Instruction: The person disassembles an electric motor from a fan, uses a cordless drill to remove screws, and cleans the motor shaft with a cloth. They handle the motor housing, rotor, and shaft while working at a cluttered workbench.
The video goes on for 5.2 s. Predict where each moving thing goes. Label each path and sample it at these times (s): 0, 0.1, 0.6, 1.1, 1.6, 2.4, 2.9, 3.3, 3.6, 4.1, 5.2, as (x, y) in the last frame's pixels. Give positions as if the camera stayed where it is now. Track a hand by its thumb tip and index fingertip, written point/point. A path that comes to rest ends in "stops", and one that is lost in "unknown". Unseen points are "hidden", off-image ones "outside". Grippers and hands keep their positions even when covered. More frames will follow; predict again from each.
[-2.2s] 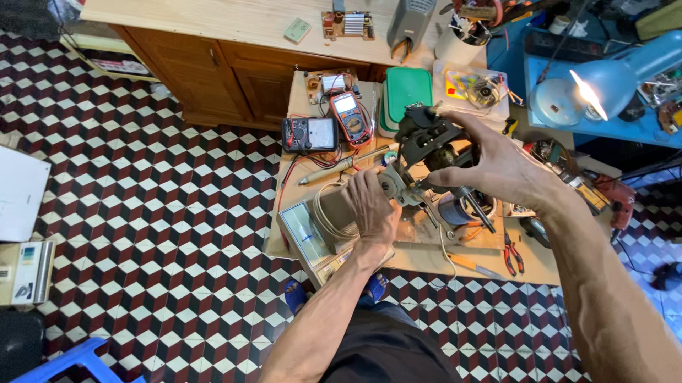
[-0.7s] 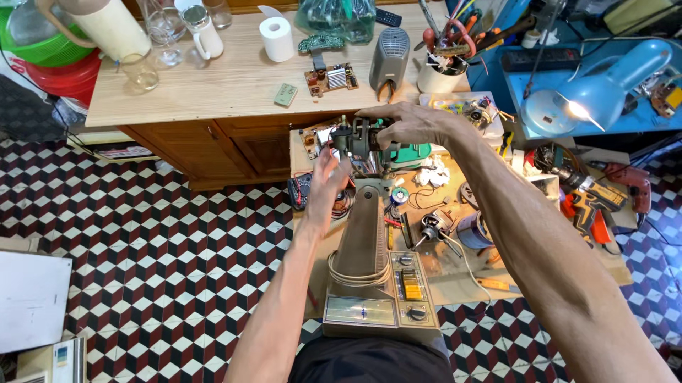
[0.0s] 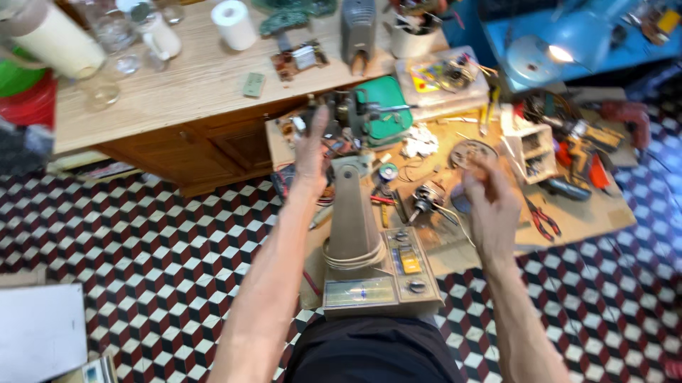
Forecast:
grey-brown table fan body with exposed motor: (354, 221) (352, 223) (356, 220) (365, 215) (375, 204) (354, 207) stops
orange-handled knife: (524, 249) (524, 249) (524, 249) (504, 250) (528, 265) (383, 165) (371, 159) (373, 155) stops
left hand: (322, 114)/(327, 114) (317, 114)/(326, 111) (310, 110)/(324, 109) (315, 104)/(327, 107) (323, 106)/(331, 110) (326, 93)/(339, 106) stops
right hand: (469, 180)/(469, 162) (476, 222)/(472, 212) (486, 263)/(484, 257) (504, 246)/(503, 259) (528, 251)/(528, 258) (385, 172)/(378, 177) (375, 164)/(370, 164) stops

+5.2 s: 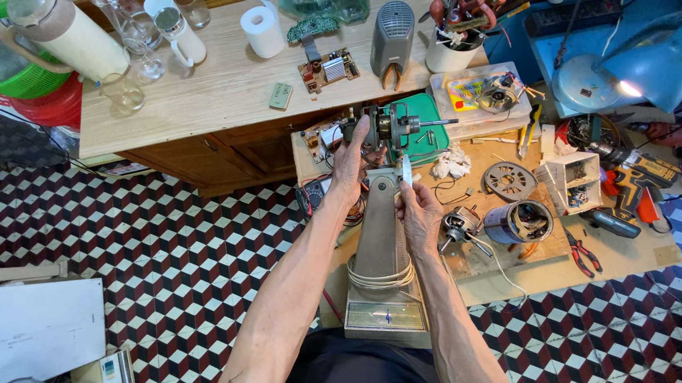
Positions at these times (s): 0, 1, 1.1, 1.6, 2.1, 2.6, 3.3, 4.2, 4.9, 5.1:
grey-brown table fan body with exposed motor: (382, 236) (381, 235) (381, 234) (381, 235) (381, 235) (380, 235) (390, 238) (396, 235) stops
orange-handled knife: (407, 181) (406, 178) (407, 178) (407, 178) (407, 178) (406, 179) (497, 277) (491, 258) stops
right hand: (404, 185)/(400, 188) (403, 184)/(398, 185) (404, 184)/(398, 186) (404, 185)/(398, 188) (404, 184)/(399, 187) (403, 186)/(398, 189) (494, 278)/(489, 278) (495, 264)/(493, 257) stops

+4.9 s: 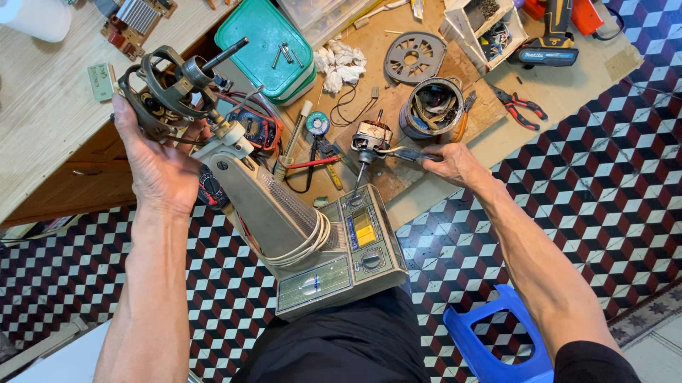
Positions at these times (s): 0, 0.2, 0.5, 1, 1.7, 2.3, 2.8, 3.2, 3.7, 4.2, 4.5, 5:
grey-brown table fan body with exposed motor: (271, 215) (271, 215) (272, 215) (272, 215) (273, 216) (272, 216) (273, 216) (273, 217) (272, 217) (272, 223) (267, 221) (256, 222)
orange-handled knife: (421, 156) (421, 155) (421, 156) (422, 154) (422, 155) (421, 154) (422, 155) (422, 155) (420, 153) (436, 168) (337, 160) (266, 145)
left hand: (114, 111)/(162, 91) (115, 112)/(161, 91) (115, 109)/(168, 92) (115, 112)/(168, 91) (118, 117)/(163, 91) (113, 112)/(166, 91) (117, 116)/(166, 91) (116, 116)/(166, 91) (115, 119)/(161, 93) (131, 115)/(174, 101) (140, 110)/(185, 106) (131, 106)/(180, 101)
right hand: (426, 162)/(422, 152) (426, 161)/(423, 151) (426, 161)/(423, 151) (426, 161)/(423, 152) (425, 161)/(423, 152) (424, 161)/(423, 152) (424, 162)/(423, 153) (424, 162)/(424, 152) (423, 160)/(422, 151) (435, 177)/(439, 172) (336, 170)/(335, 167) (263, 155)/(263, 141)

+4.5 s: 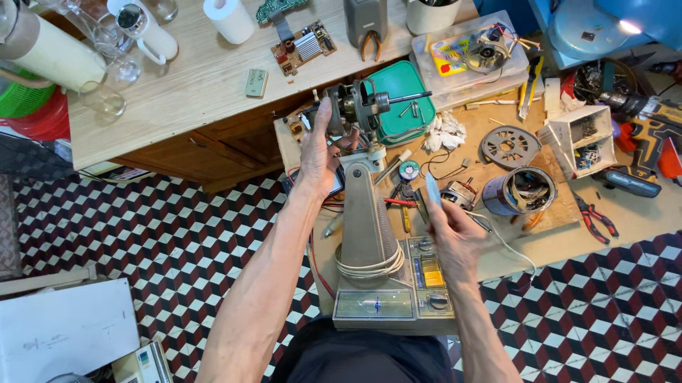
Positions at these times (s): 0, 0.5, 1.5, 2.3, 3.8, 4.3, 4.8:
orange-handled knife: (436, 200) (387, 167) (384, 157) stops
right hand: (433, 207)/(429, 205) (383, 173)/(383, 163) (379, 163)/(378, 155) (378, 162)/(374, 159) (379, 163)/(379, 154) (379, 163)/(374, 165) (380, 164)/(377, 156)

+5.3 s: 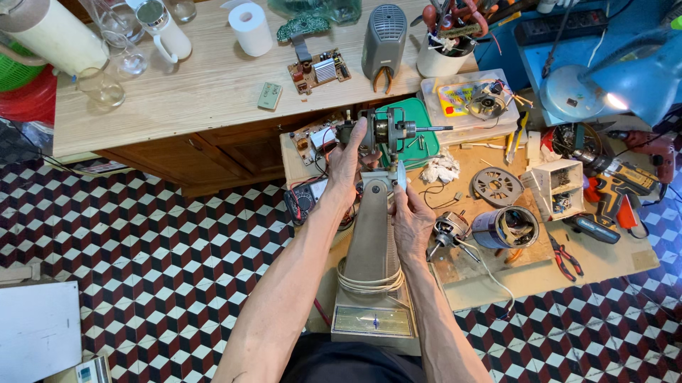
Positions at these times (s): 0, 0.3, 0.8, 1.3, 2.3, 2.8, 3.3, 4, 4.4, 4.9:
grey-brown table fan body with exposed motor: (371, 239) (371, 240) (371, 239) (371, 239) (373, 240) (376, 244) (382, 243) (388, 241) (386, 239) (384, 236)
orange-handled knife: (402, 183) (401, 183) (402, 183) (402, 183) (403, 185) (452, 251) (489, 261) (489, 261) (488, 260) (501, 268)
left hand: (362, 126)/(368, 140) (362, 127)/(367, 140) (361, 126)/(368, 139) (363, 127)/(367, 138) (364, 128)/(368, 139) (355, 125)/(366, 136) (355, 123)/(363, 131) (362, 122)/(369, 129) stops
right hand: (398, 190)/(397, 180) (398, 190)/(398, 179) (398, 190)/(399, 179) (398, 188)/(399, 179) (400, 190)/(398, 182) (444, 261)/(448, 246) (482, 267)/(483, 265) (484, 269)/(481, 263) (483, 268)/(479, 260) (496, 278)/(491, 273)

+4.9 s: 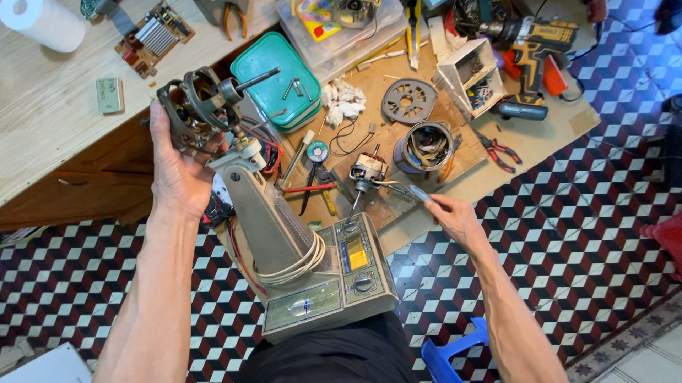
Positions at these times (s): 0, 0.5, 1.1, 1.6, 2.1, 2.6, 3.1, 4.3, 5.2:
grey-brown table fan body with exposed motor: (273, 229) (258, 240) (258, 231) (258, 229) (269, 217) (262, 227) (248, 245) (244, 252) (238, 254)
orange-handled knife: (428, 199) (462, 143) (462, 132) stops
yellow and black cordless drill: (536, 47) (536, 47) (536, 47) (536, 47) (521, 49) (547, 144) (454, 284) (328, 311) (312, 292)
left hand: (152, 110)/(195, 106) (144, 128)/(189, 129) (139, 111)/(184, 109) (134, 116)/(171, 109) (128, 108)/(161, 104) (144, 117)/(175, 121) (150, 128)/(191, 121) (166, 145)/(198, 123) (161, 150)/(201, 123)
right hand: (431, 206)/(429, 200) (462, 152)/(467, 136) (452, 217)/(452, 212) (498, 140)/(504, 132) (495, 82)/(530, 69) (535, 113)/(537, 114) (449, 293)/(432, 251) (340, 291)/(348, 273) (334, 278)/(342, 259)

